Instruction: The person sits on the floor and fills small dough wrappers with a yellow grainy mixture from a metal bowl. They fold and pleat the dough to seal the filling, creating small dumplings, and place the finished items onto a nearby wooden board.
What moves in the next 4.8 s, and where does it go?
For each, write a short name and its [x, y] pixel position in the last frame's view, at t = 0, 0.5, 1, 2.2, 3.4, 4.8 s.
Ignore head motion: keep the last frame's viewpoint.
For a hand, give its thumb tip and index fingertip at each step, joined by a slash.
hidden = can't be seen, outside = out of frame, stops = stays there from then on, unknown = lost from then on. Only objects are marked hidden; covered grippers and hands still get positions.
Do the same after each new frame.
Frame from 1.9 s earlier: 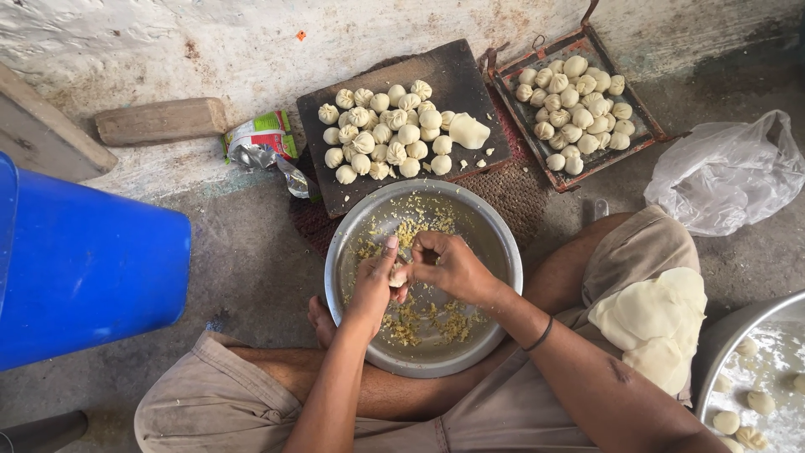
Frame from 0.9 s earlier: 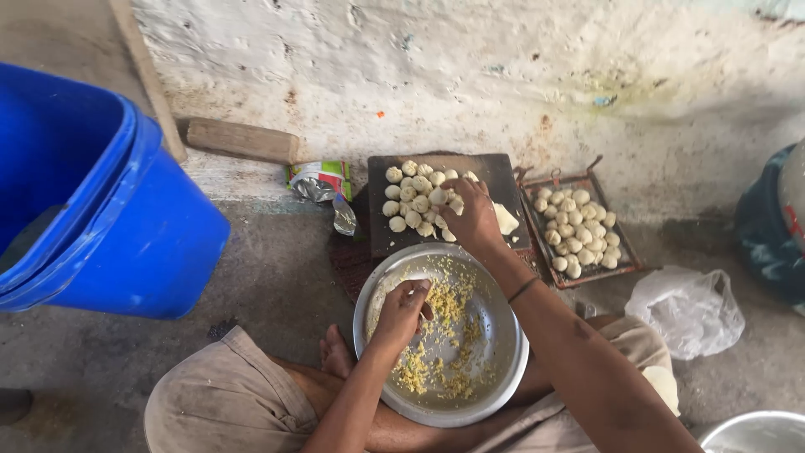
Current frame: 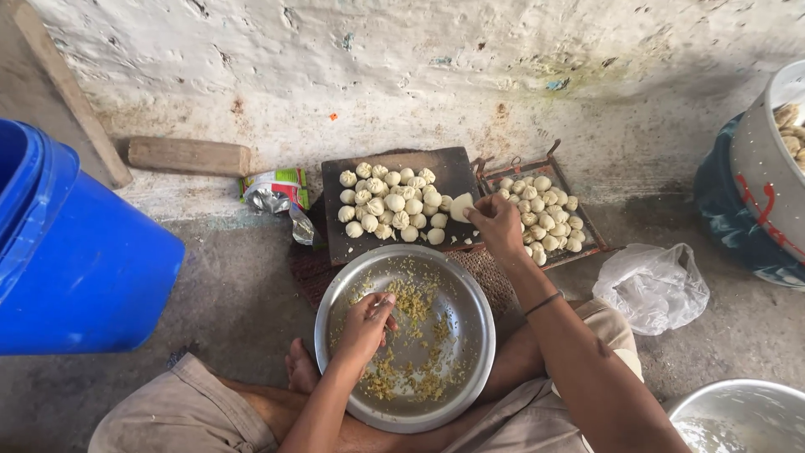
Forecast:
misshapen flat dough wrapper: [462, 208] [379, 302] [417, 316] outside outside hidden
dough wrapper / dumpling: hidden hidden hidden outside [628, 444] [373, 273]
left hand: [393, 298]/[395, 299] [377, 296]/[384, 284] [408, 320]/[411, 304] [622, 403]/[632, 385] [594, 418]/[595, 413] [374, 260]/[379, 256]
right hand: [467, 211]/[475, 210] [426, 292]/[412, 271] [422, 324]/[420, 313] outside outside/[687, 442] [425, 345]/[409, 330]

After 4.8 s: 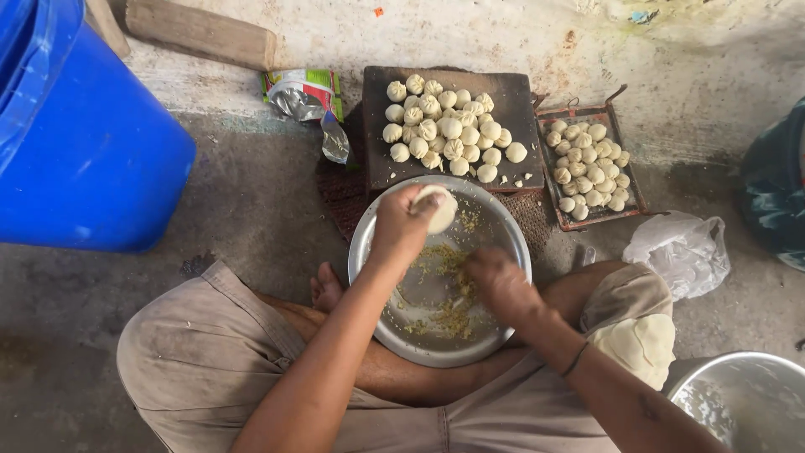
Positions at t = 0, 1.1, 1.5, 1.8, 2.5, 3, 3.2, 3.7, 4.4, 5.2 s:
dough wrapper / dumpling: [435, 209] [441, 222] [447, 215] [440, 219] [443, 224] [447, 228] stops
left hand: [440, 195]/[443, 191] [438, 220]/[444, 210] [452, 215]/[454, 206] [449, 219]/[449, 206] [448, 224]/[454, 217] [445, 225]/[453, 220] [445, 231]/[455, 220] [446, 228]/[457, 223] [446, 225]/[452, 206] [448, 228]/[457, 222]
right hand: [470, 288]/[456, 271] [479, 221]/[476, 210] [476, 224]/[471, 210] [463, 226]/[468, 210] [466, 224]/[466, 217] [468, 228]/[468, 221] stops

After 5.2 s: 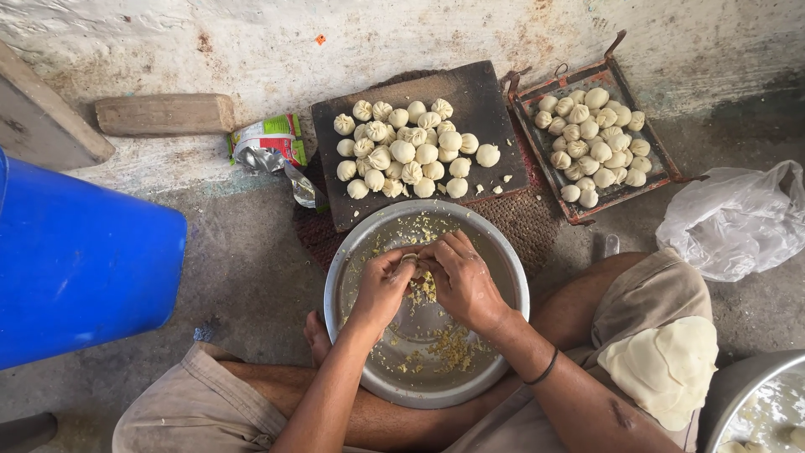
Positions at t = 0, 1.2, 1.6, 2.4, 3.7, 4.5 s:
dough wrapper / dumpling: [414, 263] [422, 262] [415, 268] [415, 256] [400, 262] [471, 333]
left hand: [413, 261]/[424, 252] [415, 254]/[429, 255] [407, 249]/[426, 258] [414, 255]/[418, 238] [388, 239]/[414, 263] [452, 289]/[467, 281]
right hand: [432, 263]/[424, 254] [442, 261]/[437, 251] [434, 266]/[429, 259] [430, 260]/[426, 247] [478, 212]/[466, 222] [478, 336]/[471, 316]

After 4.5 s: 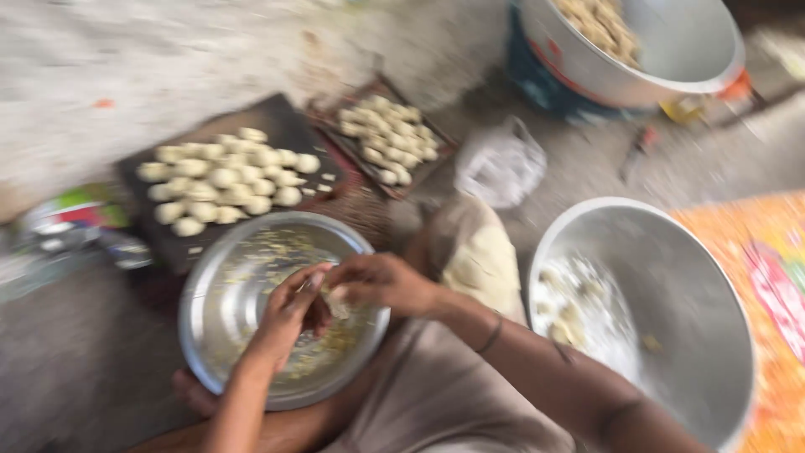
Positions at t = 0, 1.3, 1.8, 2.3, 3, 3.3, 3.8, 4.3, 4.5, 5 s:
small dough ball: hidden [267, 288] [303, 290] [293, 311] [335, 316] hidden hidden hidden hidden hidden
thin round dough wrapper: hidden hidden hidden hidden hidden hidden [493, 271] [513, 236] [550, 230] [559, 246]
left hand: [313, 275]/[328, 268] [276, 305]/[257, 275] [301, 304]/[289, 275] [294, 316]/[287, 297] [348, 323]/[331, 275] [313, 300]/[301, 258] [331, 299]/[320, 267] [369, 296]/[368, 274] [452, 296]/[451, 282] [493, 296]/[489, 289]
right hand: [342, 298]/[333, 287] [349, 326]/[339, 302] [352, 315]/[337, 276] [345, 326]/[307, 288] [356, 276]/[327, 294] [463, 267]/[450, 267] [489, 285]/[489, 271] [532, 241]/[529, 240] [568, 230]/[565, 230] [579, 249]/[575, 243]

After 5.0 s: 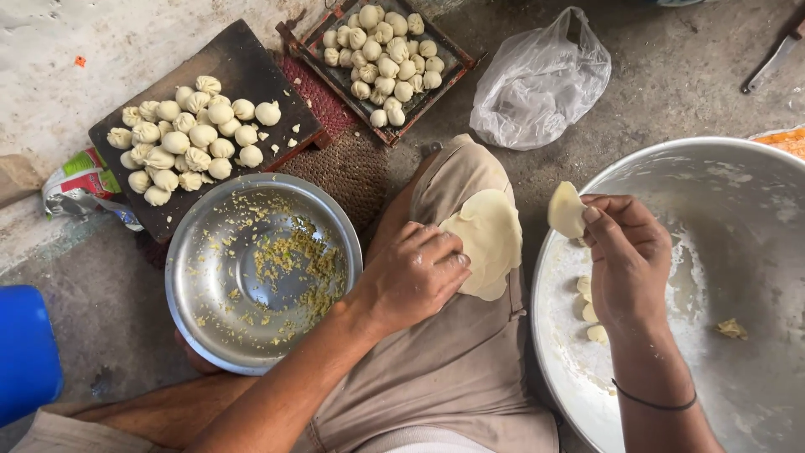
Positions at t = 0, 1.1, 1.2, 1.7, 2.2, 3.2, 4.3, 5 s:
thin round dough wrapper: [566, 210] [485, 226] [469, 212] hidden hidden hidden hidden hidden
dough wrapper / dumpling: [465, 242] [390, 207] [383, 232] [224, 286] [193, 265] [224, 265] [221, 256] [235, 261]
left hand: [467, 277]/[463, 267] [367, 202]/[374, 186] [359, 222]/[368, 210] [189, 275]/[234, 265] [186, 260]/[188, 251] [232, 265]/[236, 244] [228, 255]/[230, 239] [240, 260]/[244, 242]
right hand: [593, 214]/[590, 206] [482, 255]/[489, 238] [462, 243]/[462, 223] [266, 290]/[238, 285] [324, 313]/[312, 306] [231, 259]/[217, 253] [243, 246]/[231, 236] [249, 251]/[240, 240]

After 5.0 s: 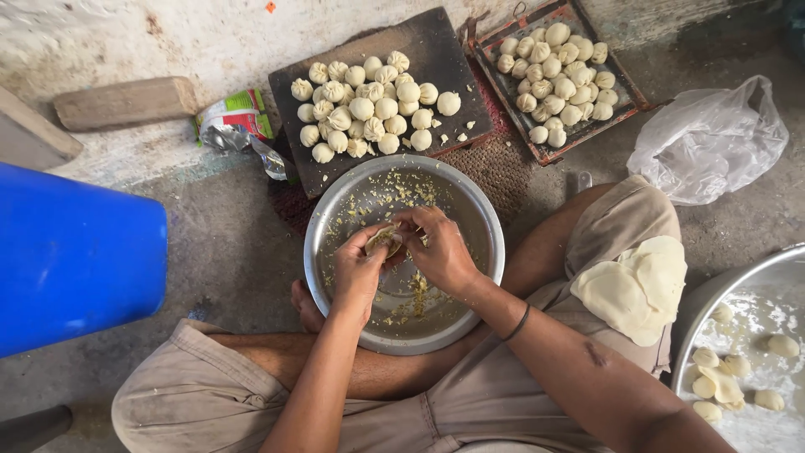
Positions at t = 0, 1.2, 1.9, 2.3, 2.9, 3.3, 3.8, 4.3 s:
left hand: [387, 240]/[392, 223] [388, 239]/[395, 227] [388, 235]/[389, 213] [389, 242]/[395, 224] [389, 246]/[396, 232] [380, 231]/[393, 221] [370, 227]/[387, 253] [367, 222]/[388, 228]
right hand: [404, 236]/[398, 222] [412, 240]/[402, 223] [407, 235]/[403, 227] [407, 239]/[401, 228] [415, 246]/[403, 232] [413, 231]/[405, 224] [395, 251]/[390, 242] [389, 244]/[385, 231]

